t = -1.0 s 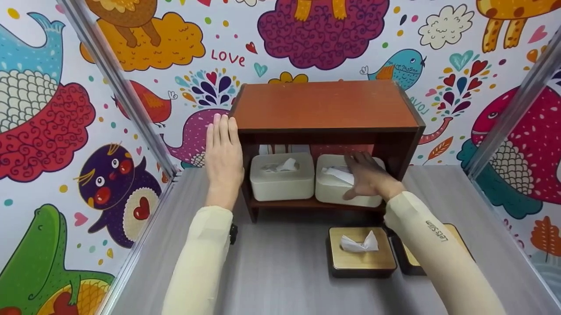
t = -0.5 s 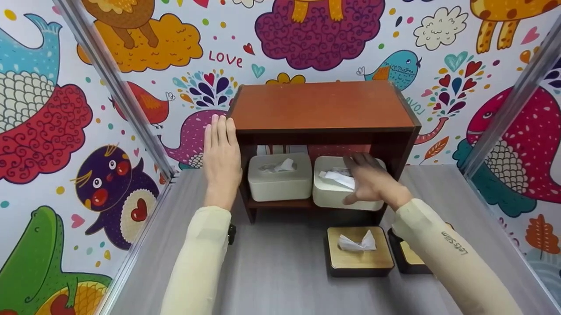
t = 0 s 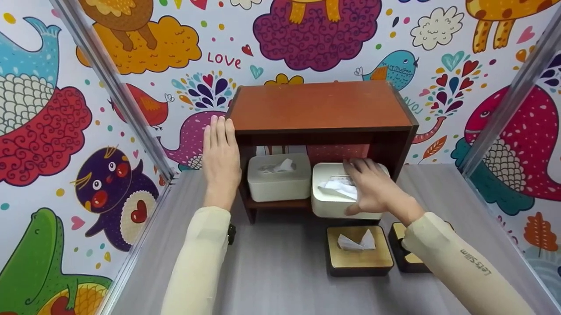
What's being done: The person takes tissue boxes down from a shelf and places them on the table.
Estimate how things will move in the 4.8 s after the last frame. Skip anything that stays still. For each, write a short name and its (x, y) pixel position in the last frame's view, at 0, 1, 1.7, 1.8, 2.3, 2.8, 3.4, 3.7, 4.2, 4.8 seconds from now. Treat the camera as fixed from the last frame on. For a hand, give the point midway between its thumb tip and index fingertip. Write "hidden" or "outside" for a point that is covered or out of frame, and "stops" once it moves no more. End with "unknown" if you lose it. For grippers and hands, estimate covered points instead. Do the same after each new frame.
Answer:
white tissue box: (348, 190) (331, 221) (305, 231) (301, 233) (290, 243) (290, 250) stops
right hand: (343, 191) (324, 221) (299, 232) (296, 233) (284, 245) (286, 252) (285, 253) (285, 254) (287, 252) (310, 230)

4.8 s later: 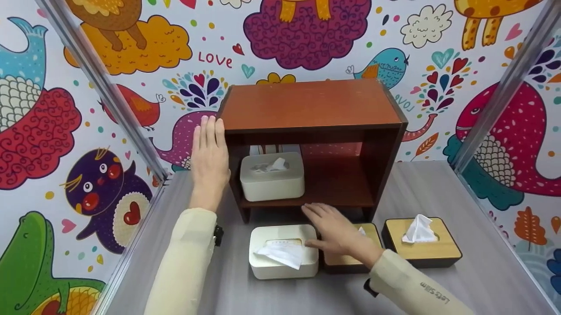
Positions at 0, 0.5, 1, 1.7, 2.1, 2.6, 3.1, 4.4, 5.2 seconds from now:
white tissue box: (272, 176) (272, 176) (272, 176) (272, 176) (273, 174) (275, 176) (275, 179) (278, 186) (258, 205)
left hand: (221, 145) (222, 145) (256, 174) (274, 174) (276, 175) (276, 176) (276, 181) (281, 189) (259, 207)
right hand: (303, 229) (345, 210) (396, 199) (411, 136) (390, 131) unknown

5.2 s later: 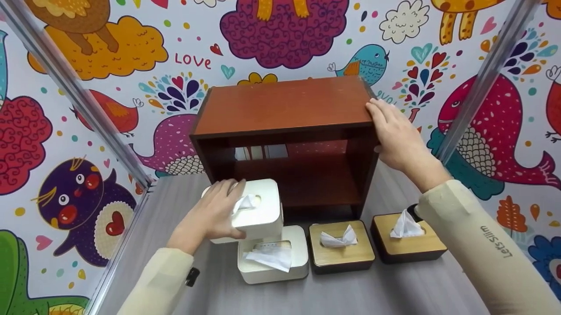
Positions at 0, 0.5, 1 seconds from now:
white tissue box: (243, 210) (214, 224) (187, 238)
left hand: (245, 211) (217, 224) (191, 238)

